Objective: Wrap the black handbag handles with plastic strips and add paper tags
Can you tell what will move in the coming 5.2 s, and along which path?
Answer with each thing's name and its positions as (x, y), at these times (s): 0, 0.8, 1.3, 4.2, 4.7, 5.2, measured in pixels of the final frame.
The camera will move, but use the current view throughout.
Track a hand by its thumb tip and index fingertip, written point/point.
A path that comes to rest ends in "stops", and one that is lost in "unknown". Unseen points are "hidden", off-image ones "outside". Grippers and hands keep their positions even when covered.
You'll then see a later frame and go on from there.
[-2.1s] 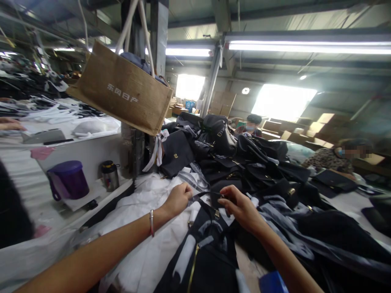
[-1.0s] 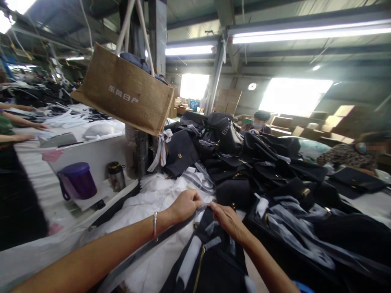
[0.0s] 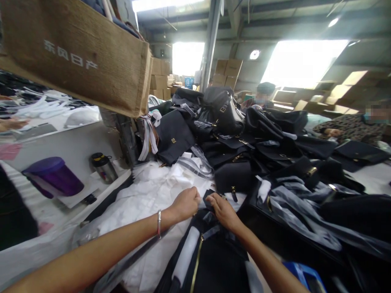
black handbag with gold zipper: (211, 254) (212, 253) (213, 255) (218, 207) (220, 206) (212, 247)
plastic-wrapped bag strap: (150, 247) (153, 240) (157, 235) hidden hidden (183, 192)
right hand: (210, 197)/(208, 203) (217, 211)/(213, 211) (215, 212)/(217, 217) (209, 218)/(213, 213) (212, 215)/(216, 213) (218, 206)/(221, 210)

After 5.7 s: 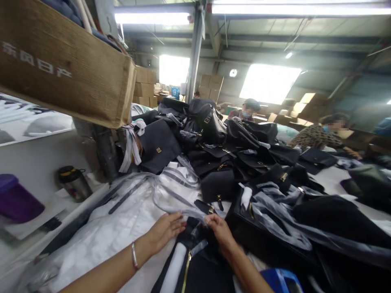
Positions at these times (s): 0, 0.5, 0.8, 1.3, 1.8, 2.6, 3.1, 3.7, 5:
black handbag with gold zipper: (199, 265) (201, 266) (203, 269) (203, 270) (203, 271) (202, 271) (203, 274) (204, 274) (202, 224)
plastic-wrapped bag strap: (158, 198) (163, 188) (166, 188) (168, 188) (173, 187) (174, 186) (172, 187) (173, 188) (151, 183)
left hand: (184, 211)/(183, 215) (212, 204)/(212, 210) (209, 201)/(210, 211) (213, 197)/(211, 208) (217, 203)/(215, 214) (220, 216)/(215, 225) (224, 233)/(215, 237) (223, 234)/(218, 236) (225, 240)/(221, 240)
right hand: (206, 217)/(207, 222) (207, 216)/(210, 224) (216, 231)/(214, 229) (215, 232)/(215, 233) (216, 228)/(218, 232) (219, 227)/(222, 232) (221, 229)/(221, 224) (225, 229)/(225, 235) (201, 191)/(196, 191)

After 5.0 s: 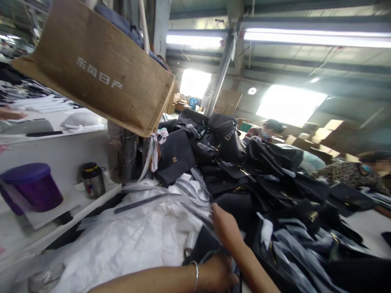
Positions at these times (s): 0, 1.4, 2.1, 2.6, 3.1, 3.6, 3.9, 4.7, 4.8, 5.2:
black handbag with gold zipper: (209, 252) outside outside outside outside outside outside outside outside outside
plastic-wrapped bag strap: (165, 195) (181, 200) (181, 200) (181, 200) (181, 200) (182, 202) (182, 204) (183, 200) stops
plastic-wrapped bag strap: (202, 186) (226, 190) (231, 192) (235, 195) (232, 192) (229, 193) stops
left hand: (238, 284)/(234, 283) (234, 255)/(230, 256) (232, 272)/(229, 271) (239, 265)/(231, 268) (232, 268)/(229, 270) unknown
right hand: (216, 215)/(210, 213) (237, 272)/(233, 271) (236, 279)/(233, 281) (236, 286)/(233, 287) (234, 278)/(230, 274) (221, 246)/(216, 245) (220, 252)/(217, 249) (220, 268)/(215, 259) (219, 267)/(213, 260) (220, 269)/(214, 268)

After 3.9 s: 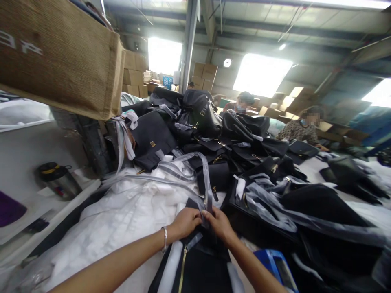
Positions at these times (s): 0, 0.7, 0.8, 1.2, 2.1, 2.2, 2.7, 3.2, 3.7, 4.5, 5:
black handbag with gold zipper: (199, 260) (197, 262) (198, 263) (199, 264) (199, 264) (199, 264) (200, 264) (200, 263) (200, 266) (199, 267) (198, 273)
plastic-wrapped bag strap: (165, 182) (165, 179) (165, 178) (164, 178) (163, 179) (163, 180) (162, 180) (162, 182) (164, 185) (172, 180) (185, 180)
left hand: (200, 220)/(200, 225) (197, 214)/(194, 214) (197, 215)/(194, 214) (197, 219)/(194, 217) (194, 227)/(193, 221) (192, 227)/(193, 222) (200, 212)/(195, 217) (195, 218)/(195, 220) (195, 225)/(195, 225) (199, 224)/(200, 226) (197, 225)/(194, 226)
right hand: (204, 211)/(202, 210) (204, 223)/(200, 218) (204, 222)/(199, 219) (205, 223)/(201, 224) (204, 223)/(200, 226) (205, 226)/(200, 229) (203, 229)/(198, 230) (200, 214)/(198, 210) (194, 210)/(197, 210) (201, 200)/(205, 203) (198, 209)/(203, 211)

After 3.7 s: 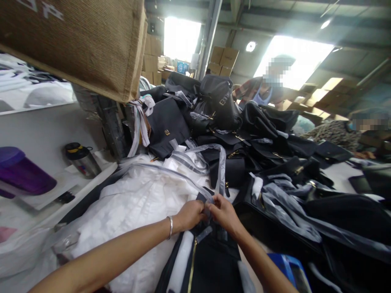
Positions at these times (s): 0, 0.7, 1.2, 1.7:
black handbag with gold zipper: (211, 259) (210, 259) (209, 264) (208, 250)
plastic-wrapped bag strap: (179, 175) (187, 171) (200, 173) (196, 174)
left hand: (207, 218)/(207, 218) (212, 218)/(212, 220) (209, 218)/(206, 219) (207, 225)/(207, 227)
right hand: (208, 204)/(210, 204) (217, 195)/(221, 199) (213, 204)/(217, 206) (211, 199)/(213, 201)

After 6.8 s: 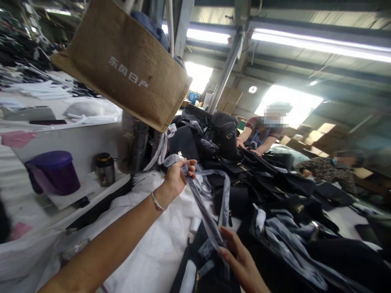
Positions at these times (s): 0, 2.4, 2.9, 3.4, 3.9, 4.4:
plastic-wrapped bag strap: (197, 197) hidden hidden (192, 181) stops
right hand: (223, 246)/(221, 230) (239, 198)/(241, 190) (235, 191)/(246, 181) (198, 211)/(194, 206) (173, 197)/(162, 191) (184, 201)/(177, 203)

